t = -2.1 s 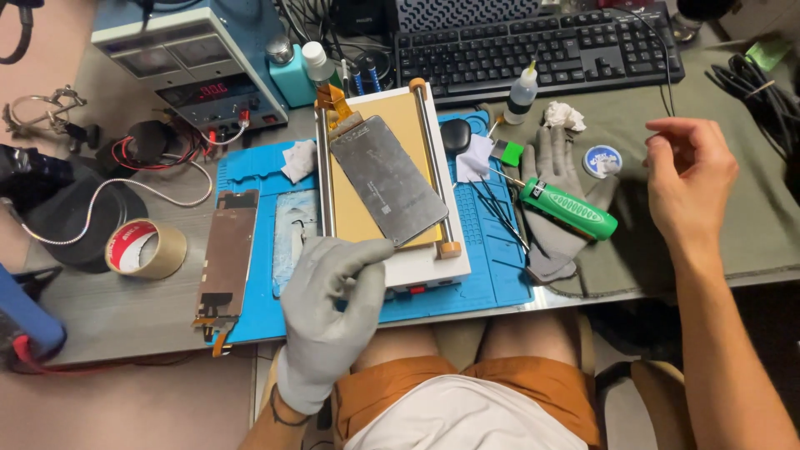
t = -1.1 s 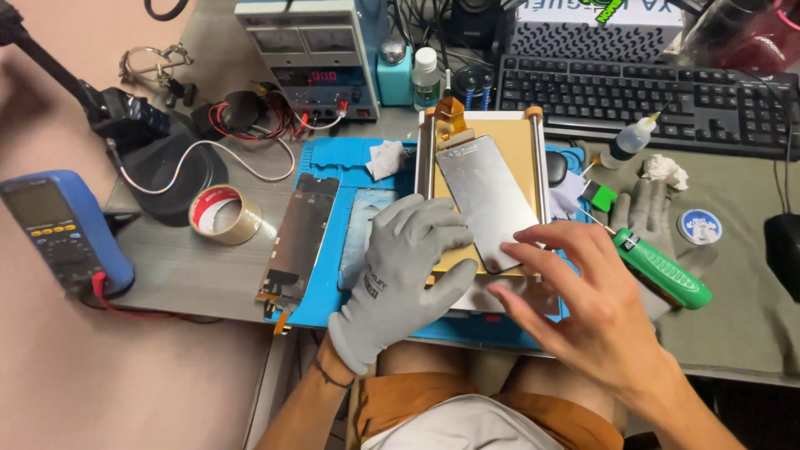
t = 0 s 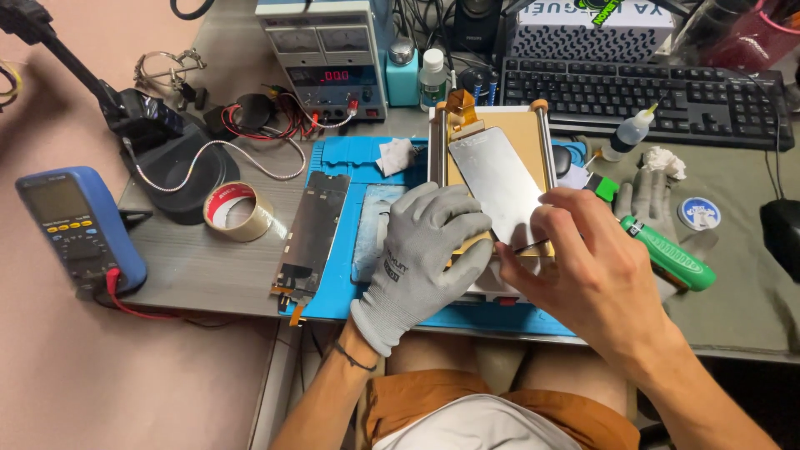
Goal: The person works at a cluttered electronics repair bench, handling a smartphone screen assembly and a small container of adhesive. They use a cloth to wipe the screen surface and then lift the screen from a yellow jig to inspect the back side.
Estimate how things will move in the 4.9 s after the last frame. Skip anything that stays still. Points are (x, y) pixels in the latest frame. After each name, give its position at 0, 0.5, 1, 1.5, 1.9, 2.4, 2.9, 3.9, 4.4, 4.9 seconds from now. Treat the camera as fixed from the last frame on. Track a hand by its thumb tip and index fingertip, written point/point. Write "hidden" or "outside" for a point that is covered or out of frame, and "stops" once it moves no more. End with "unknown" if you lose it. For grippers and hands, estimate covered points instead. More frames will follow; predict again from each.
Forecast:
cracked smartphone screen assembly with orange flex cable: (500, 189) (501, 188) (502, 187) (503, 186) (504, 185) (501, 175) (503, 164) (511, 161) (523, 160) (532, 160)
left hand: (488, 237)/(487, 231) (485, 235)/(483, 226) (483, 233)/(484, 230) (486, 239)/(482, 230) (489, 240)/(485, 231) (492, 245)/(491, 201) (498, 241)/(501, 198) (502, 238)/(504, 198) (516, 225)/(524, 190) (532, 209)/(539, 186)
right hand: (506, 236)/(543, 230) (503, 238)/(543, 233) (502, 240)/(546, 232) (500, 247)/(561, 242) (503, 244)/(567, 235) (508, 226)/(547, 216) (520, 217)/(540, 211) (538, 201)/(551, 203) (564, 191)/(565, 200) (578, 186)/(575, 195)

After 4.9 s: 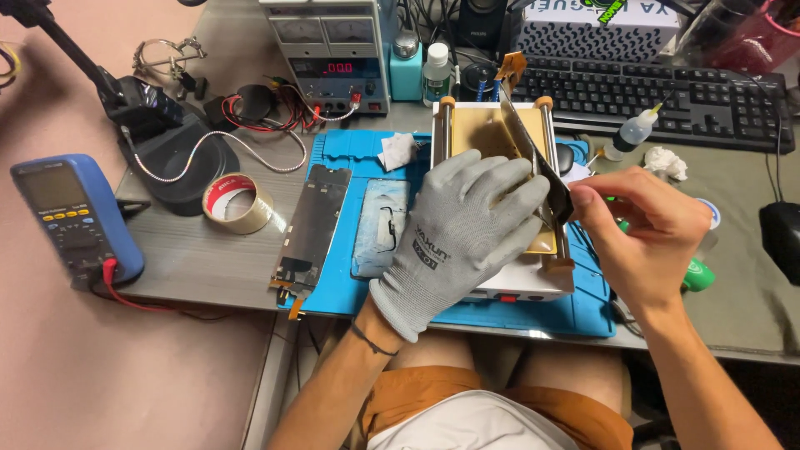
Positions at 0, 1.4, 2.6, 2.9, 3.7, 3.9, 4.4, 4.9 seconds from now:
cracked smartphone screen assembly with orange flex cable: (535, 156) (535, 145) (541, 154) (546, 151) (630, 205) (652, 217) (678, 248) (661, 265)
left hand: (535, 204)/(543, 182) (553, 202)/(559, 177) (548, 188)/(578, 156) (571, 234)/(594, 164) (629, 289)/(662, 305) (609, 283)/(666, 322) (608, 335)/(621, 217) (585, 301)/(631, 231)
right hand: (580, 183)/(577, 191) (569, 200)/(580, 202) (613, 204)/(587, 198) (617, 216)/(620, 170) (655, 276)/(600, 191) (662, 289)/(606, 204) (622, 321)/(650, 191) (607, 320)/(660, 209)

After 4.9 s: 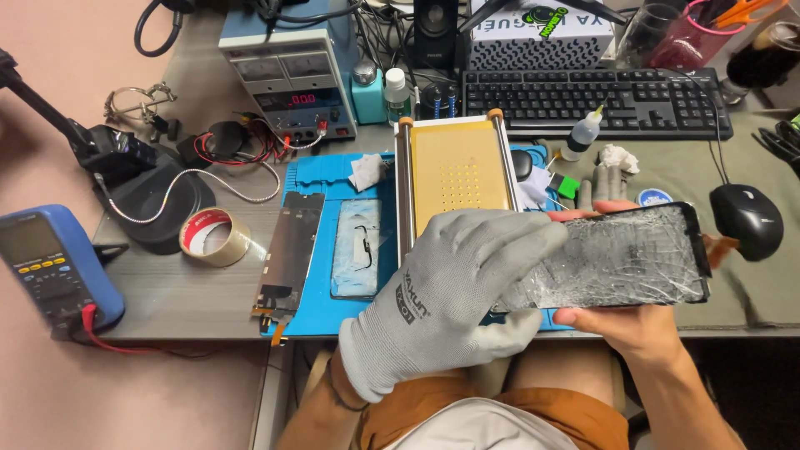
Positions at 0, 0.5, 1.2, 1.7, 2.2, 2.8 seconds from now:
cracked smartphone screen assembly with orange flex cable: (598, 260) (594, 265) (606, 251) (594, 249) stops
left hand: (533, 300)/(559, 232) (543, 310)/(556, 238) (535, 289)/(552, 275) (542, 283)/(545, 271) (540, 281)/(546, 267) (537, 278)/(542, 263)
right hand: (561, 316)/(597, 208) (556, 317)/(598, 214) (567, 306)/(577, 212) (568, 300)/(562, 209) stops

